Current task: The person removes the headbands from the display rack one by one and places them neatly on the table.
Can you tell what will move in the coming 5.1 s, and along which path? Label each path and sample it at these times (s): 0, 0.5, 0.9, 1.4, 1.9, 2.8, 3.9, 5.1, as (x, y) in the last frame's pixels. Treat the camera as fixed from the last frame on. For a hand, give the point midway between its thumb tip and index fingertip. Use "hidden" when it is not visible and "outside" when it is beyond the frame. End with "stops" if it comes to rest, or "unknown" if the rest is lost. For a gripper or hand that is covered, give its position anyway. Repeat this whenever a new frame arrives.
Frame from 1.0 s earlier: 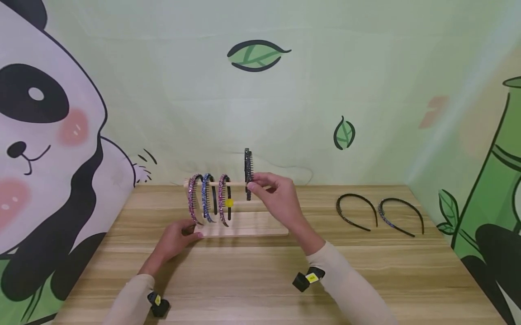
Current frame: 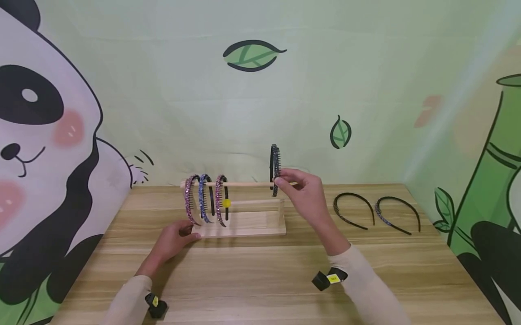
black toothed headband: (275, 169) (293, 170) (305, 174) (311, 185) (311, 192) (307, 200) (308, 203) (307, 206)
right hand: (272, 175) (288, 177) (296, 180) (298, 184) (296, 188) (290, 194) (288, 193) (295, 189)

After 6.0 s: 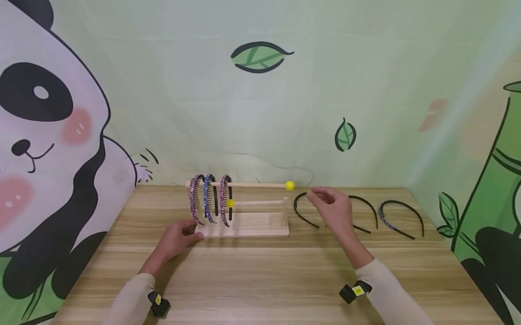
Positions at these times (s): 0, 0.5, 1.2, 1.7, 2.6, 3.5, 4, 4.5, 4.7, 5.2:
pink rhinestone headband: (225, 200) (225, 200) (225, 200) (225, 200) (225, 198) (223, 190) (224, 183) (238, 177) (244, 176) (262, 175)
right hand: (302, 190) (291, 191) (250, 194) (231, 193) (221, 193) (221, 190) (224, 185) (237, 181) (242, 180) (258, 178)

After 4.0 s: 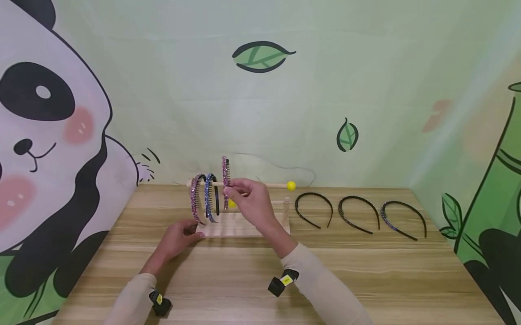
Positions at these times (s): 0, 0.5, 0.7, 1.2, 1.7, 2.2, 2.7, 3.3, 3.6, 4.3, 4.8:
pink rhinestone headband: (225, 183) (240, 177) (246, 176) (264, 175) (278, 173) (291, 174) (308, 174) (328, 182) (338, 182) (370, 199) (394, 214)
right hand: (225, 185) (238, 181) (244, 180) (260, 178) (274, 176) (286, 176) (300, 178) (314, 181) (322, 182) (347, 191) (366, 203)

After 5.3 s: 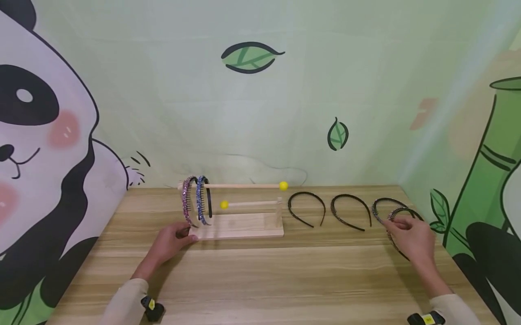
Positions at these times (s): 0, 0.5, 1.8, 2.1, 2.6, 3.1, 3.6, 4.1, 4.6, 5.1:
pink rhinestone headband: (404, 229) (412, 246) (417, 260) stops
right hand: (375, 217) (382, 230) (378, 240) (381, 235) (362, 218) (321, 213) (287, 209) (260, 202) (232, 197) (208, 194)

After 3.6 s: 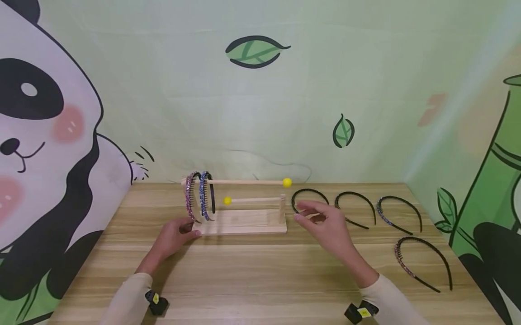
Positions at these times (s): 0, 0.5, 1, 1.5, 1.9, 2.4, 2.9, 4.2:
blue rhinestone headband: (206, 195) (206, 195) (206, 195) (206, 195) (206, 195) (206, 194) (207, 187) (237, 174)
right hand: (290, 206) (263, 199) (235, 193) (211, 190) (204, 188) (202, 189) (205, 184) (235, 174)

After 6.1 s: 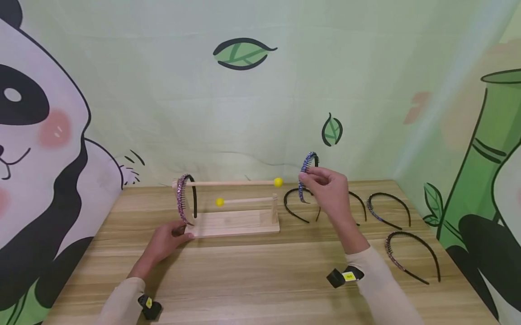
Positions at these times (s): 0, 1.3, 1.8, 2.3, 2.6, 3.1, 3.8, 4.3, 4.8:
blue rhinestone headband: (308, 175) (346, 219) (353, 235) (358, 244) (359, 247) stops
right hand: (296, 172) (324, 207) (328, 219) (330, 228) (329, 231) (328, 233) (328, 232) (329, 219) (317, 207)

